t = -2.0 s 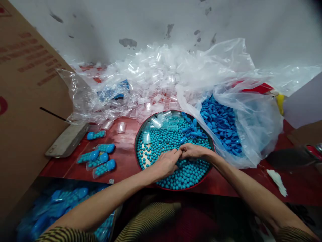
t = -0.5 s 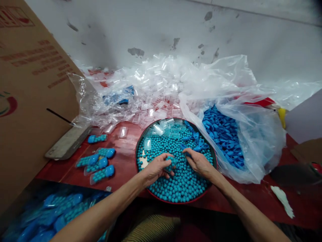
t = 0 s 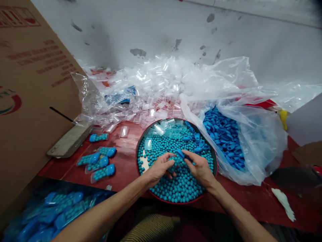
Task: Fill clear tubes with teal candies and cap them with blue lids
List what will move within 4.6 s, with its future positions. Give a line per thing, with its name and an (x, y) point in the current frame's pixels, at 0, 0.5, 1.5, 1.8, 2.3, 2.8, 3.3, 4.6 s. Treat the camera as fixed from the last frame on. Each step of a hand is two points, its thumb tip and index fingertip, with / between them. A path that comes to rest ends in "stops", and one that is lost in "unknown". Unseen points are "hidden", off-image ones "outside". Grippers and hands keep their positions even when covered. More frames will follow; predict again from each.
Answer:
clear plastic candy tube: (172, 166) (173, 169) (174, 167) (175, 170) (171, 169) (142, 161) (115, 154) (115, 154)
blue plastic lid: (180, 154) (176, 159) (175, 158) (175, 160) (173, 158) (145, 152) (119, 146) (119, 146)
clear plastic candy tube: (148, 145) (148, 145) (148, 145) (148, 145) (148, 145) (148, 145) (150, 144) (192, 153)
left hand: (177, 161)/(177, 158) (178, 163)/(177, 155) (177, 161)/(179, 153) (179, 162)/(179, 158) (173, 160)/(174, 154) (132, 144)/(129, 141) (157, 146)/(156, 144) (193, 159)/(194, 153)
right hand: (186, 160)/(181, 152) (183, 165)/(176, 161) (171, 178)/(176, 152) (171, 177)/(177, 155) (169, 178)/(176, 151) (177, 170)/(173, 160) (197, 160)/(194, 154) (198, 155)/(194, 150)

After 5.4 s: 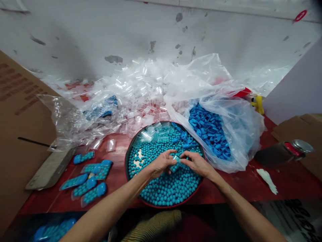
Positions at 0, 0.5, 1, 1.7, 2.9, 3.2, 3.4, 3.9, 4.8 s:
clear plastic candy tube: (175, 163) (167, 170) (161, 169) (161, 167) (162, 170) (164, 171) (164, 167) (165, 170) (165, 170)
blue plastic lid: hidden hidden (179, 156) (166, 157) stops
left hand: (178, 161)/(178, 153) (170, 166)/(172, 160) (164, 165)/(163, 161) (165, 162)/(164, 160) (168, 164)/(167, 157) (169, 165)/(167, 159) (168, 164)/(167, 151) (170, 162)/(168, 157) (168, 164)/(167, 156)
right hand: (182, 159)/(179, 159) (182, 162)/(181, 163) (186, 156)/(182, 156) (169, 161)/(164, 156) (172, 164)/(166, 160) (172, 157)/(172, 152) (167, 168)/(166, 154) (164, 178)/(165, 155) (164, 179)/(166, 155)

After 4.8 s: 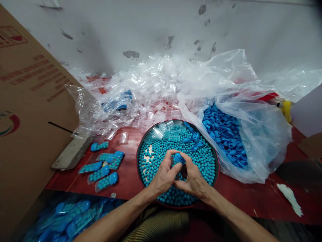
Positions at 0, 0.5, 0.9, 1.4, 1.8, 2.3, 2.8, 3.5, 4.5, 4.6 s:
clear plastic candy tube: (178, 169) (179, 171) (179, 169) (178, 169) (179, 169) (175, 166) (177, 170) (156, 163) (132, 160) (132, 160)
blue plastic lid: (179, 159) (180, 159) (179, 158) (180, 160) (180, 161) (177, 156) (178, 159) (159, 154) (132, 153) (132, 153)
left hand: (182, 164)/(181, 155) (182, 164)/(182, 158) (183, 164)/(182, 158) (183, 167)/(182, 161) (182, 168)/(182, 158) (180, 160)/(180, 153) (181, 161)/(180, 158) (159, 158)/(160, 150) (175, 154)/(172, 150) (169, 163)/(167, 159)
right hand: (176, 177)/(180, 154) (176, 180)/(180, 156) (177, 179)/(178, 156) (187, 160)/(181, 158) (187, 162)/(181, 158) (177, 176)/(180, 154) (176, 179)/(178, 155) (177, 176)/(179, 153) (175, 155)/(174, 155) (177, 160)/(176, 158)

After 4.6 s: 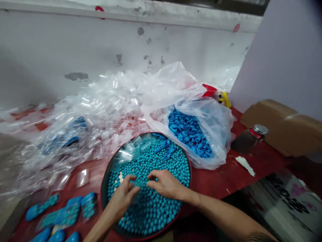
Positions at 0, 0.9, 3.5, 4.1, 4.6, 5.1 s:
clear plastic candy tube: (136, 186) (160, 167) hidden (156, 181) (147, 192) (149, 194)
blue plastic lid: hidden hidden hidden (158, 171) (149, 181) (150, 183)
left hand: (141, 188)/(140, 183) (161, 164)/(160, 162) unknown
right hand: (149, 181)/(148, 179) (168, 164)/(164, 162) unknown

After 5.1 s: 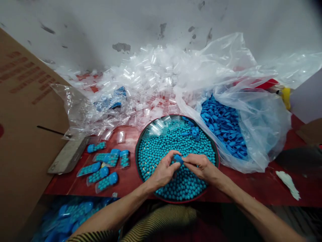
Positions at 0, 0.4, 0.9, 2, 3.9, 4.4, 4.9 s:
clear plastic candy tube: (176, 168) (176, 169) (175, 166) (160, 165) hidden hidden (116, 143)
blue plastic lid: (178, 159) (177, 160) (178, 157) (162, 156) hidden hidden (108, 143)
left hand: (181, 163)/(181, 156) (182, 163)/(181, 157) (178, 157)/(180, 153) (161, 159)/(162, 153) unknown
right hand: (186, 164)/(181, 165) (185, 166)/(181, 167) (186, 152)/(185, 146) (172, 180)/(173, 155) unknown

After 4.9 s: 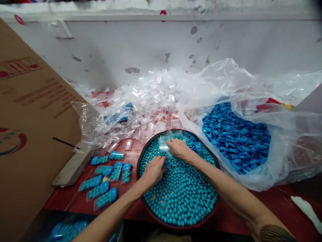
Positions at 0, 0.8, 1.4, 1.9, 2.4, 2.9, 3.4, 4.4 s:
clear plastic candy tube: hidden (176, 167) (180, 184) (173, 193) (192, 175) (187, 177) (183, 182) (176, 182)
left hand: (164, 169)/(166, 161) (166, 146)/(164, 150) (181, 183)/(184, 184) (176, 191)/(174, 193) (194, 173)/(190, 173) (189, 177)/(187, 171) (187, 180)/(187, 179) (179, 176)/(180, 175)
right hand: (171, 150)/(168, 146) (180, 170)/(181, 176) (183, 180)/(183, 183) (200, 174)/(199, 175) (197, 169)/(196, 167) (194, 177)/(189, 170) (194, 181)/(191, 176) (197, 159)/(189, 156)

